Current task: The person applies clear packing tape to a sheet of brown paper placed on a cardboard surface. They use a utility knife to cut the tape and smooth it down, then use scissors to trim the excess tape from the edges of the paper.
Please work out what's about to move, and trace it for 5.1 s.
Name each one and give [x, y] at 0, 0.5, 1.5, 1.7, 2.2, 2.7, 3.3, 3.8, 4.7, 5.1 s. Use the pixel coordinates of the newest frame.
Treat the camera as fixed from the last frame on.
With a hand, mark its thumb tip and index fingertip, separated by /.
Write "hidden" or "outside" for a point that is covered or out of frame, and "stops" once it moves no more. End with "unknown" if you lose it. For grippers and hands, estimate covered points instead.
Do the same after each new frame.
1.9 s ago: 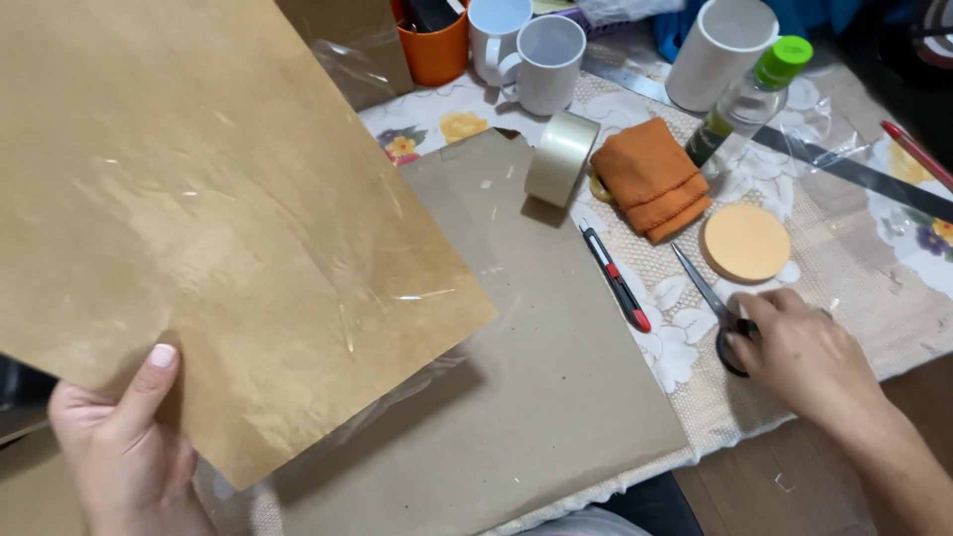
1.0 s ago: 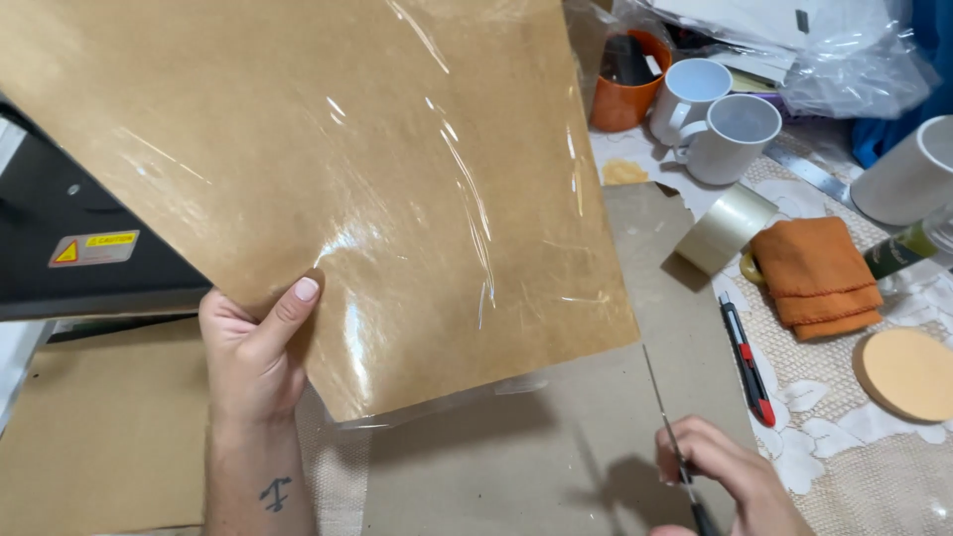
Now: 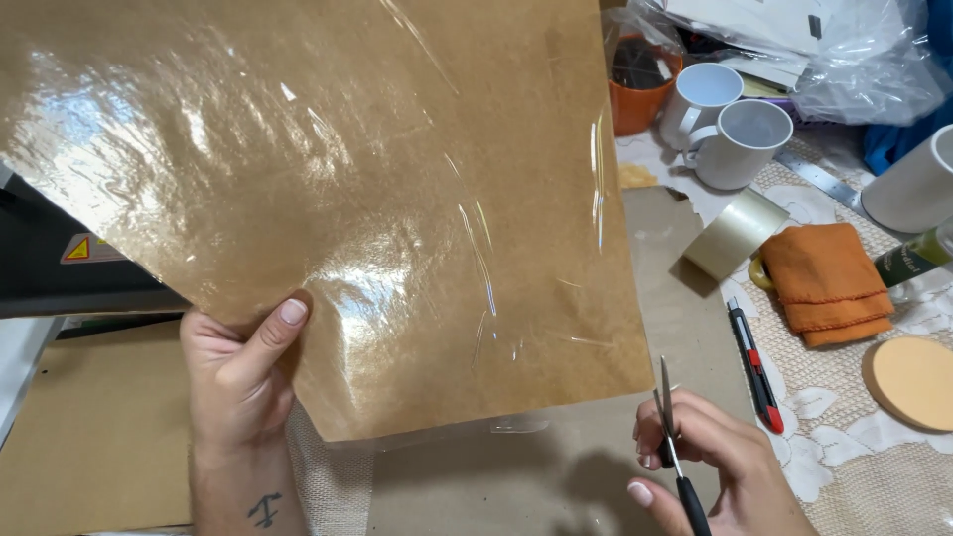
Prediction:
tape-covered brown paper sheet: [343, 156] [332, 152] [338, 145] [339, 138] [345, 135] [348, 130] [355, 135] [388, 140] [397, 155] [397, 156]
left hand: [300, 308]/[294, 288] [295, 301]/[278, 255] [299, 301]/[279, 251] [302, 302]/[282, 256] [303, 302]/[286, 256] [307, 303]/[295, 266] [312, 301]/[298, 255] [329, 302]/[327, 267] [335, 312]/[331, 314] [333, 315]/[331, 300]
right hand: [625, 475]/[649, 467] [604, 483]/[633, 460] [629, 467]/[654, 471] [634, 466]/[659, 473] [638, 463]/[661, 479] [638, 464]/[663, 481] [634, 464]/[663, 480] [637, 474]/[659, 481] [628, 458]/[647, 471] [623, 461]/[634, 455]

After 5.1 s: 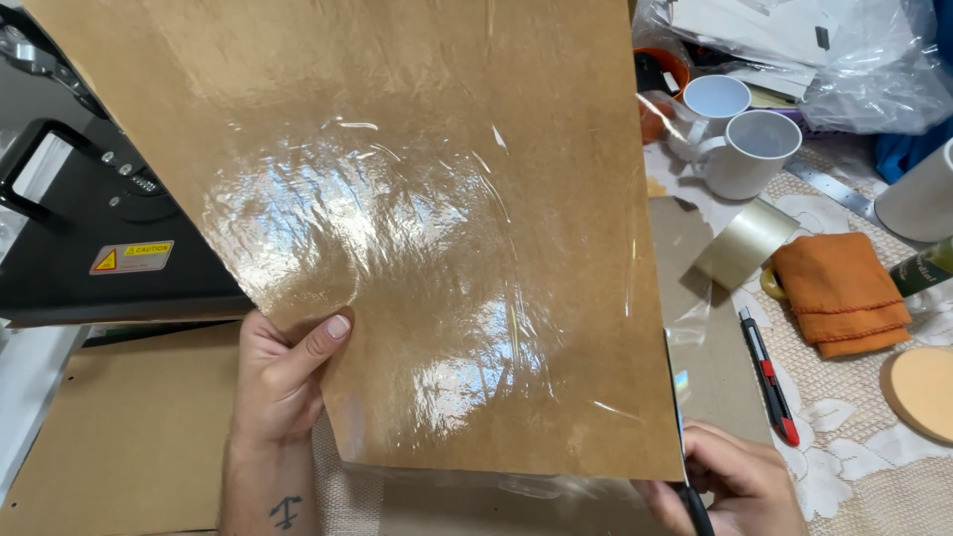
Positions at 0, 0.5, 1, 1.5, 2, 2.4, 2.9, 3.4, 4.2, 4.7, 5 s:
tape-covered brown paper sheet: [410, 171] [422, 186] [429, 193] [429, 194] [436, 194] [440, 202] [444, 202] [450, 207] [454, 213] [461, 217] [469, 222]
black-handled scissors: [682, 451] [684, 454] [684, 445] [685, 444] [683, 425] [682, 407] [682, 403] [686, 397] [686, 381] [689, 370] [694, 355]
left hand: [347, 325]/[345, 310] [350, 339]/[351, 315] [353, 348]/[353, 326] [354, 344]/[354, 318] [357, 346]/[359, 314] [361, 350]/[363, 328] [362, 350]/[366, 327] [364, 354]/[367, 332] [365, 363]/[368, 341] [368, 361]/[371, 344] [372, 367]/[376, 351]
right hand: [634, 471]/[645, 466] [642, 463]/[664, 487] [638, 474]/[650, 463] [624, 480]/[652, 472] [628, 443]/[644, 454] [631, 429]/[648, 437] [625, 425]/[639, 416] [625, 429]/[642, 422] [629, 412]/[644, 405] [632, 407]/[649, 400] [636, 401]/[662, 403]

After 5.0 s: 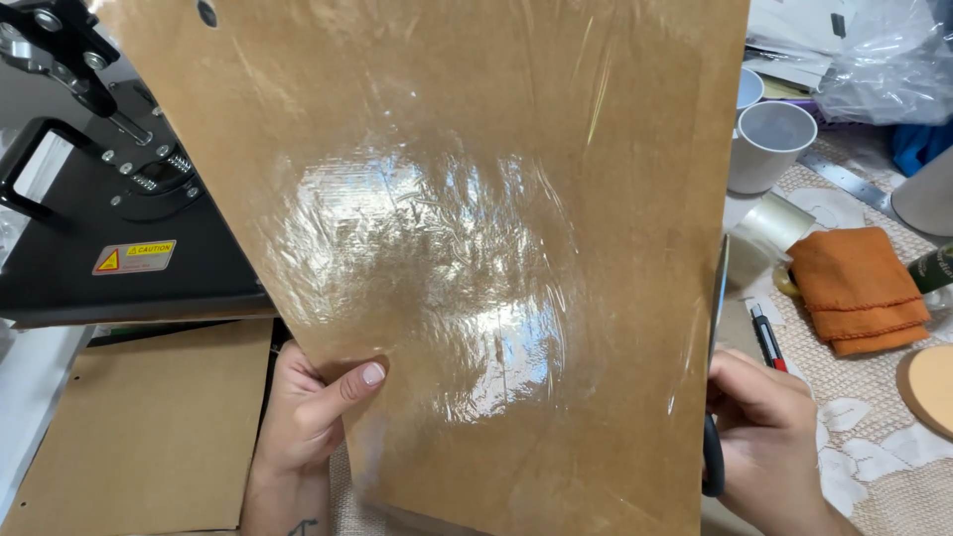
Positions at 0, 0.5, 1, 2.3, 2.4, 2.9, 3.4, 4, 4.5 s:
tape-covered brown paper sheet: [476, 220] [477, 223] [493, 301] [559, 390] stops
black-handled scissors: [712, 357] [709, 352] [752, 327] [688, 408] [686, 408] [682, 409] [666, 418] [727, 383] [727, 383]
strip of clear tape: hidden hidden [804, 254] [594, 347] [607, 356] [611, 358] [610, 322] [695, 301] [574, 278]
left hand: [379, 370]/[383, 353] [381, 371]/[383, 349] [426, 383]/[427, 366] [624, 354]/[608, 344] [615, 345]/[608, 353] [624, 340]/[582, 361] [597, 300]/[591, 305] [631, 175]/[608, 190] [466, 197]/[438, 220]
right hand: [651, 405]/[678, 407] [652, 390]/[676, 403] [691, 348]/[717, 357] [730, 401]/[722, 409] [715, 394]/[718, 404] [708, 394]/[714, 404] [676, 438]/[694, 439] [717, 397]/[687, 285] [651, 316]/[657, 306]

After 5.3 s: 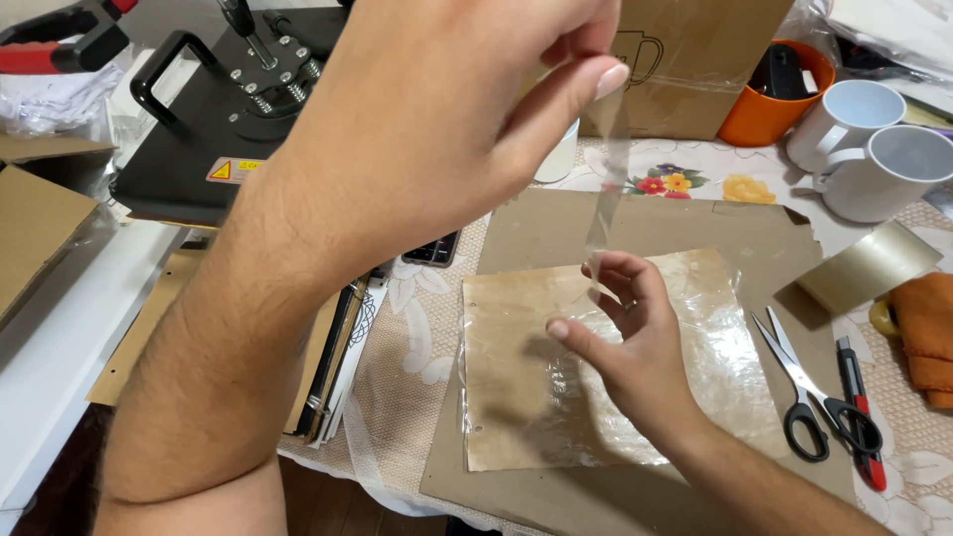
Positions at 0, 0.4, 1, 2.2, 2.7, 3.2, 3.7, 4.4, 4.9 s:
strip of clear tape: [608, 186] [605, 199] [566, 313] [566, 319] [567, 319] [571, 312] [547, 306] [556, 310] hidden
left hand: [593, 69]/[557, 75] [530, 108]/[498, 123] [478, 326]/[483, 324] [483, 301]/[475, 318] [487, 306]/[479, 318] [491, 310]/[480, 319] [472, 302]/[463, 315] [456, 309]/[455, 315] [601, 364]/[597, 311]
right hand: [554, 325]/[593, 263] [657, 301]/[660, 283] [647, 310]/[652, 311] [647, 317]/[649, 319] [641, 316]/[646, 322] [647, 306]/[644, 288] [582, 317]/[581, 328] [592, 341]/[595, 314] [625, 335]/[623, 292]

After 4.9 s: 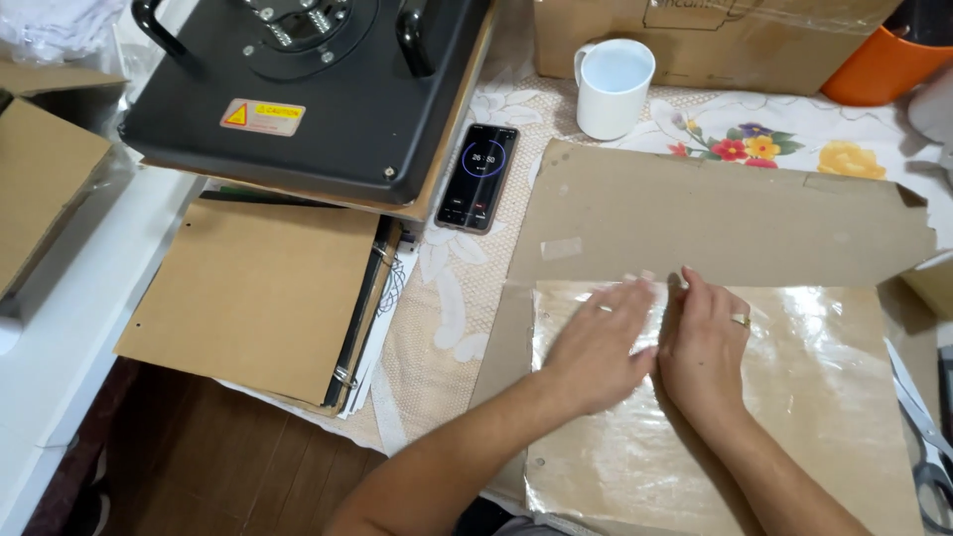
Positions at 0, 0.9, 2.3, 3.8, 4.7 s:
tape-covered brown paper sheet: [715, 405] [715, 405] [697, 419] [680, 372] [666, 397]
left hand: [654, 351]/[653, 292] [535, 343]/[510, 325] [509, 309]/[508, 309] [478, 269]/[478, 255] [514, 299]/[513, 291]
right hand: [682, 320]/[686, 273] [765, 311]/[809, 275] [771, 315]/[764, 316] [835, 333]/[806, 353] [734, 360]/[733, 328]

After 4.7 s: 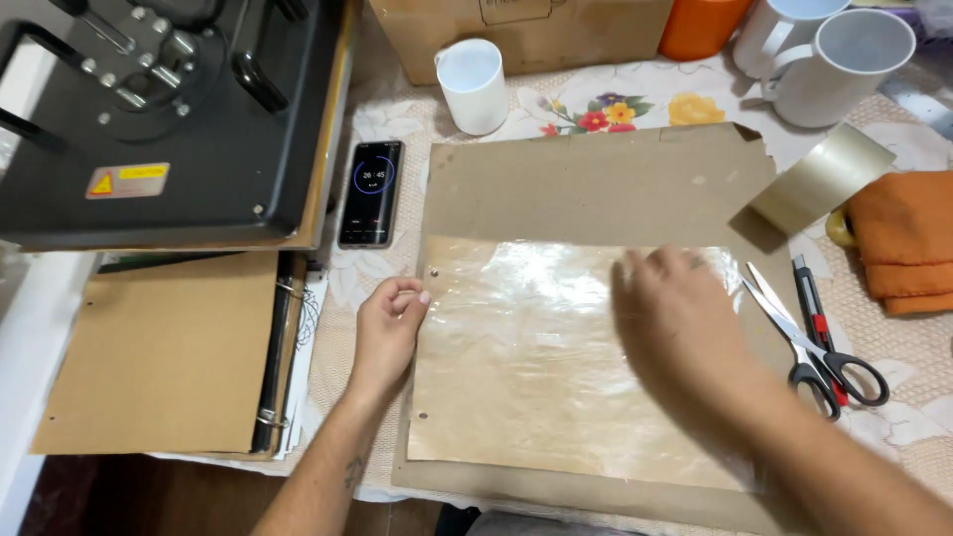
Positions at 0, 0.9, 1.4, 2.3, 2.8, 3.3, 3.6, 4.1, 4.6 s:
tape-covered brown paper sheet: [581, 357] [578, 354] [573, 348] [544, 320] [526, 142] [458, 155] [413, 161] [390, 159] [373, 128]
black-handled scissors: [801, 342] [801, 342] [801, 342] [801, 342] [801, 342] [801, 342] [801, 342] [833, 357] [881, 394]
left hand: [424, 298]/[424, 291] [440, 306]/[428, 295] [436, 298]/[425, 294] [370, 287]/[346, 274] [511, 456]/[572, 364] [560, 329]/[582, 375] [566, 343]/[587, 378] [548, 321]/[583, 344] [554, 294]/[575, 341]
right hand: [627, 308]/[620, 280] [690, 294]/[712, 266] [487, 375]/[504, 309] [722, 345]/[726, 308] [730, 235]/[739, 219] [837, 329]/[859, 279] [698, 391]/[729, 315] [842, 418]/[847, 374] [834, 424]/[855, 378]

